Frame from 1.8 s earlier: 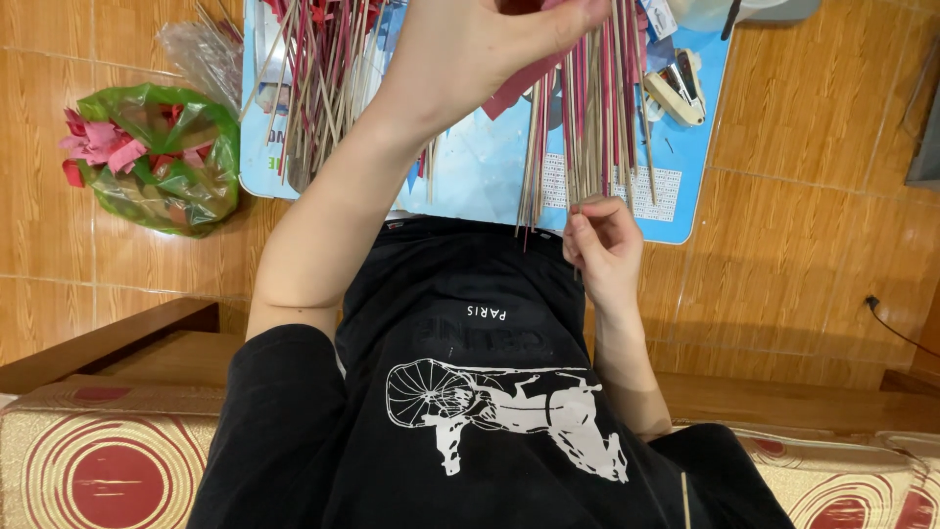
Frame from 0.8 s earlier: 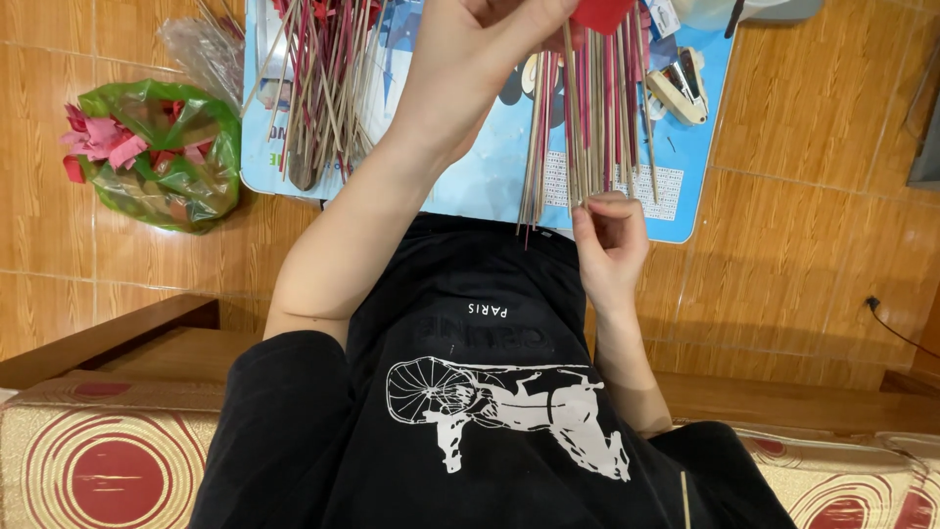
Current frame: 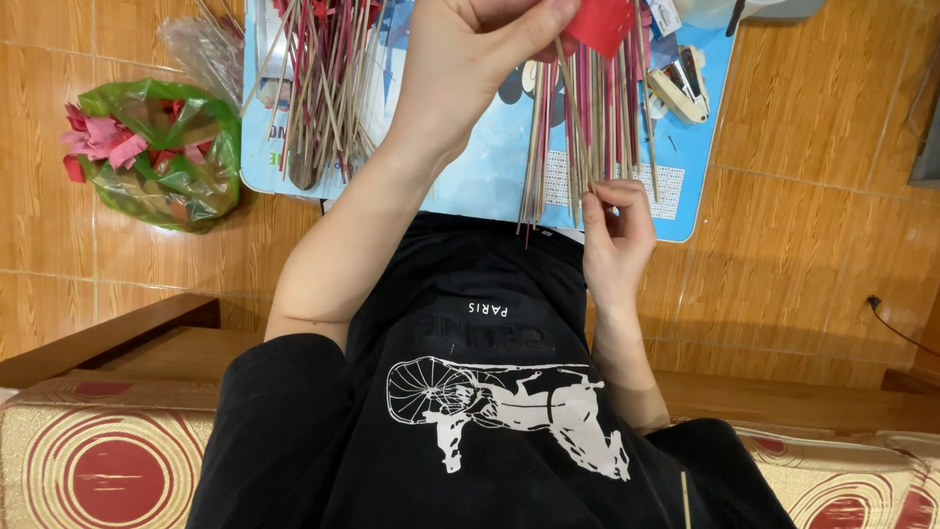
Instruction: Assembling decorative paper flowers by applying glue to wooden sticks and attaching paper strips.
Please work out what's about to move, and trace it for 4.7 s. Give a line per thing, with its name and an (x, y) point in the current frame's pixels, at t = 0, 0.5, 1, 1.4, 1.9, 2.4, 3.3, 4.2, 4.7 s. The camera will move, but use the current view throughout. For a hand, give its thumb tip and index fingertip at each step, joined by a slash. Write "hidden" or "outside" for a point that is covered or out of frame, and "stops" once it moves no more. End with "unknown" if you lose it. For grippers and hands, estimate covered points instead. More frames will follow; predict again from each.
thin wooden stick: (567, 76) (560, 72) (563, 70) (567, 69) (568, 70) (569, 73) (586, 79) (591, 102) (574, 90)
red and pink fringed paper strip: (596, 23) (587, 30) (591, 43) (602, 49) (605, 65) (606, 73) (605, 88) (591, 71) (559, 54)
left hand: (560, 5)/outside (556, 10)/(571, 2) (559, 26)/(566, 40) (570, 39)/(576, 38) (575, 54)/(579, 53) (584, 64)/(588, 60) (601, 100)/(599, 98) (594, 115)/(597, 104) (574, 93)/(578, 91)
right hand: (586, 197)/(597, 195) (584, 194)/(598, 191) (586, 188)/(591, 182) (578, 194)/(594, 190) (576, 187)/(583, 183) (581, 185)/(578, 182) (582, 180)/(578, 176) (590, 171)/(593, 171) (633, 137)/(639, 131)

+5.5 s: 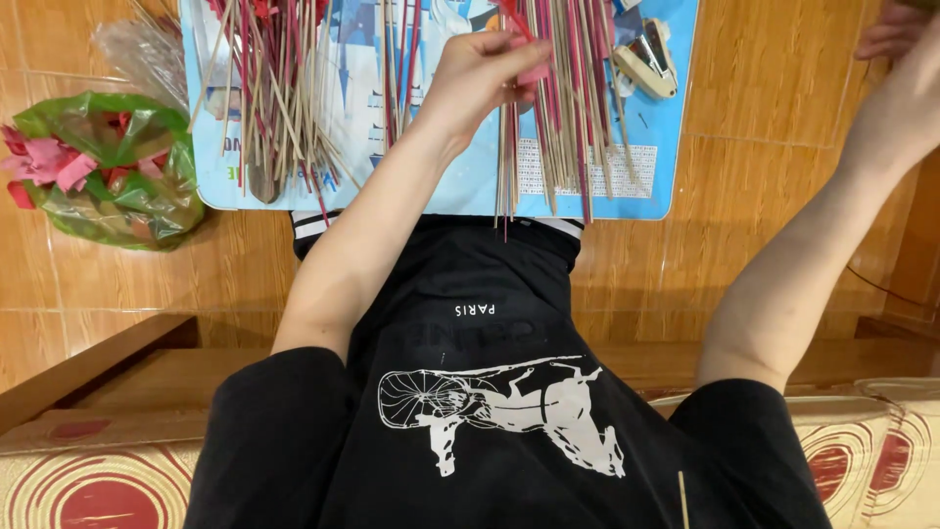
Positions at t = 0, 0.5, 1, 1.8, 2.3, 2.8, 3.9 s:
thin wooden stick: (543, 62) (598, 48) (616, 66) (598, 39) (585, 33) (584, 23) (586, 34)
red and pink fringed paper strip: (524, 37) (570, 28) (580, 35) (551, 23) (541, 20) (555, 18) (565, 1)
long dark-handled glue brush: (788, 17) (833, 28) (768, 69) (743, 32) (730, 19) (714, 1) (714, 1)
left hand: (543, 48)/(547, 54) (577, 15)/(580, 17) (584, 19)/(587, 25) (553, 5)/(561, 7) (541, 4)/(544, 9) (553, 3)/(564, 1) (574, 21)/outside
right hand: (937, 28)/(884, 31) (926, 69)/(890, 44) (863, 80)/(827, 78) (857, 26)/(818, 40) (904, 10)/outside (652, 68)/(629, 79) (600, 112)/(620, 109)

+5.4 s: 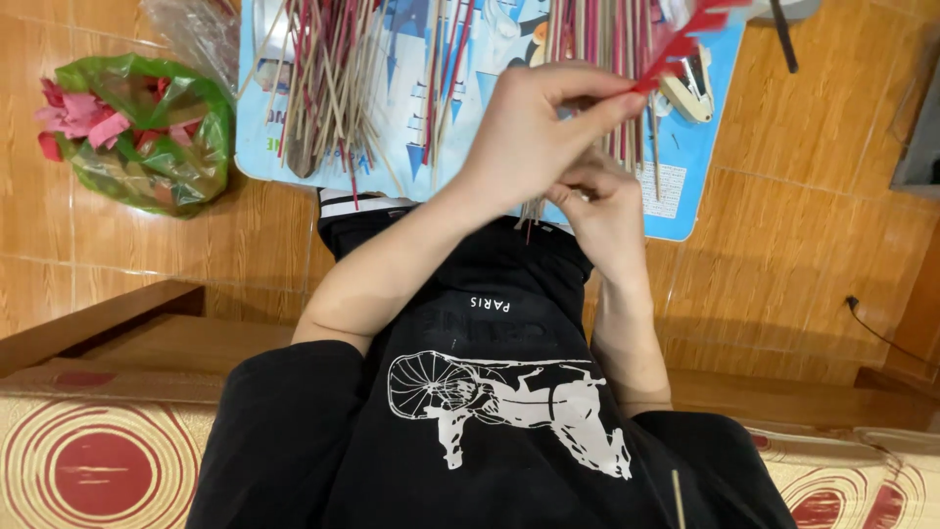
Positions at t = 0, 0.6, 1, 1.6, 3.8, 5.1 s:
thin wooden stick: (624, 115) (577, 107) (522, 54) hidden hidden hidden
red and pink fringed paper strip: (681, 41) (629, 30) outside hidden hidden hidden
thin wooden stick: hidden hidden hidden hidden (528, 100) (533, 143)
left hand: (631, 106)/(637, 94) (571, 116)/(572, 99) (462, 131)/(459, 100) (390, 70)/(379, 35) (518, 148)/(520, 104) (571, 149)/(567, 153)
right hand: (540, 192)/(545, 185) (512, 193)/(519, 181) (452, 159)/(451, 144) (608, 81)/(623, 83) unknown

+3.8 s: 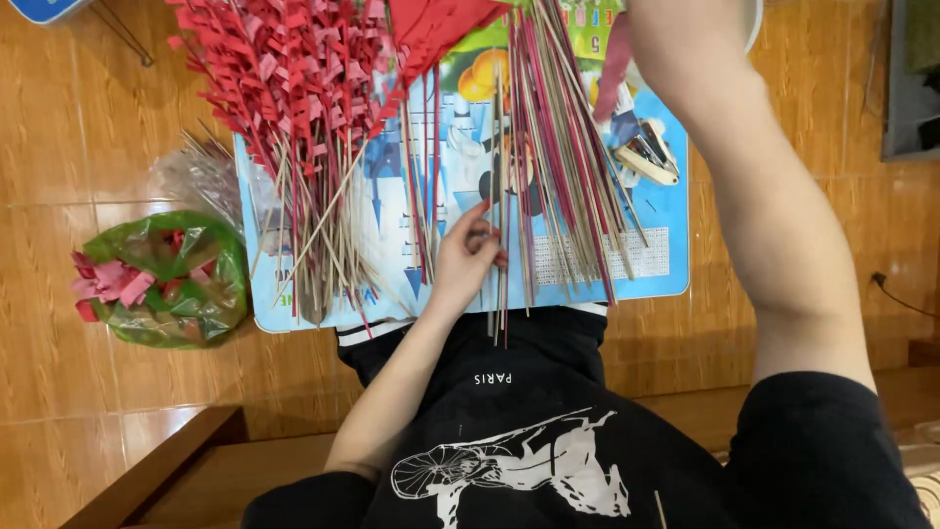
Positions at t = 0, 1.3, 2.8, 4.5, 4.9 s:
thin wooden stick: (496, 198) (499, 250) (766, 199) (904, 164) (759, 180)
red and pink fringed paper strip: hidden (542, 230) (569, 248) (519, 265) (483, 227)
curled pink and red paper strip: hidden (545, 228) (619, 188) stops
left hand: (497, 242)/(490, 203) (534, 251)/(534, 251) (547, 314)/(531, 274) (491, 275)/(494, 263) (463, 226)/(460, 213)

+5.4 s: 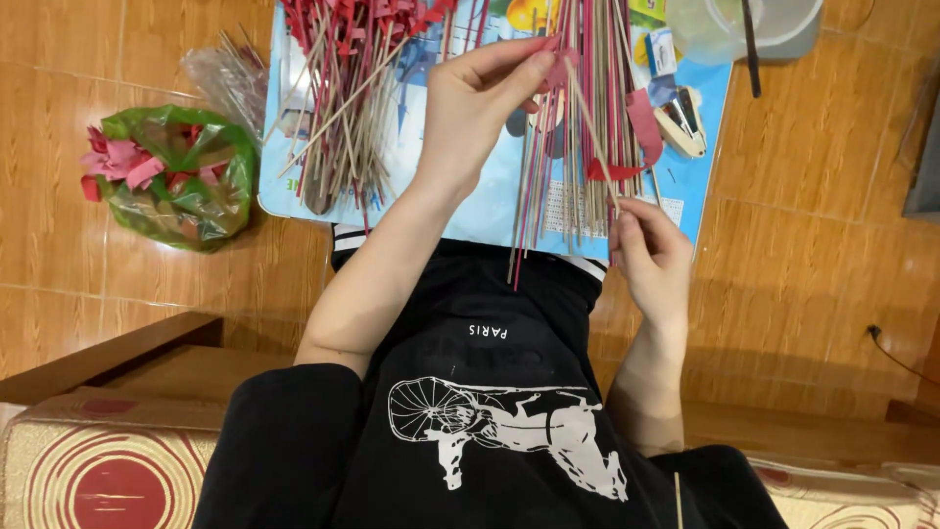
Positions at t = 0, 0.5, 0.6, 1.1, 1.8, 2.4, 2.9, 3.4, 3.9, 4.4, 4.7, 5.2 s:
thin wooden stick: (596, 147) (598, 159) (598, 158) (597, 166) (593, 168) (574, 178) (579, 178) (579, 180) (576, 178) (564, 185) (573, 186) (571, 181)
red and pink fringed paper strip: (555, 66) (565, 71) (569, 69) (565, 96) (584, 88) (588, 116) (603, 113) (601, 113) (591, 120) (574, 111) (590, 103) (590, 111)
left hand: (540, 63)/(546, 42) (547, 69)/(552, 49) (548, 69)/(558, 44) (550, 87)/(562, 59) (560, 82)/(577, 61) (554, 81)/(561, 67) (560, 84)/(571, 63) (563, 90)/(569, 47) (570, 85)/(569, 38) (557, 68)/(578, 77) (566, 82)/(589, 73) (566, 85)/(594, 100)
right hand: (625, 220)/(614, 206) (625, 225)/(617, 211) (623, 226)/(614, 210) (622, 228)/(614, 213) (608, 225)/(605, 208) (581, 222)/(576, 208) (580, 215)/(568, 203) (584, 215)/(575, 202) (571, 217)/(562, 198) (566, 213)/(566, 211) (583, 209)/(569, 210) (577, 205)/(561, 204)

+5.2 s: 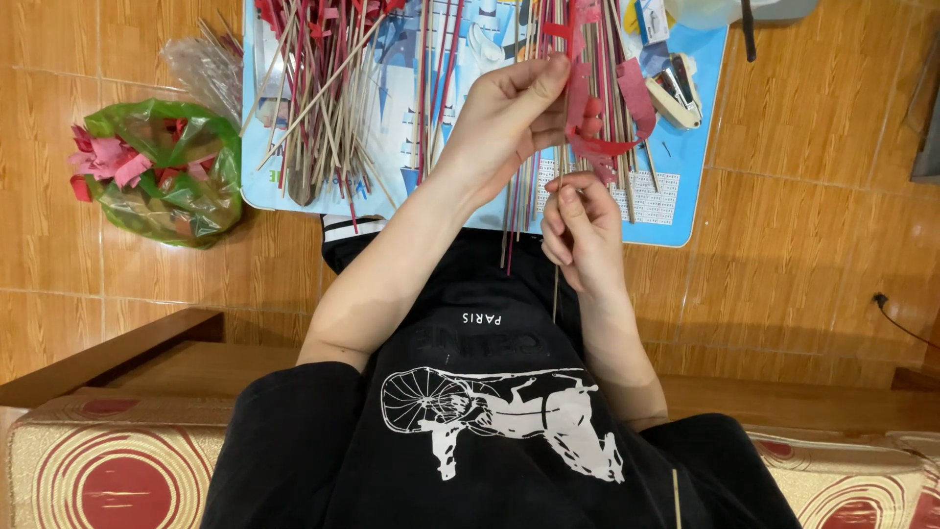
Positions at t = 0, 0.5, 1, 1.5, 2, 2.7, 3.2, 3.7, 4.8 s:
long dark-handled glue brush: (748, 26) (748, 26) (748, 26) (748, 26) (748, 26) (748, 26) (748, 26) hidden (821, 156)
thin wooden stick: (562, 165) (561, 159) (572, 161) (581, 165) (579, 152) (573, 138) (576, 138) (560, 151) (602, 103)
red and pink fringed paper strip: (579, 91) (582, 103) (594, 94) (595, 101) (596, 102) (587, 88) (589, 87) (563, 96) (597, 50)
left hand: (553, 65)/(583, 80) (571, 75)/(589, 67) (562, 82)/(581, 75) (565, 94)/(592, 95) (585, 101)/(601, 94) (585, 98)/(597, 87) (573, 108)/(581, 100) (554, 111)/(564, 107) (586, 52)/(590, 56)
right hand: (570, 189)/(554, 189) (572, 187)/(551, 189) (574, 185)/(563, 179) (590, 181)/(563, 182) (576, 182)/(571, 180) (580, 170)/(558, 163) (589, 155)/(567, 160) (790, 2)/(779, 25) (889, 158)/(847, 162)

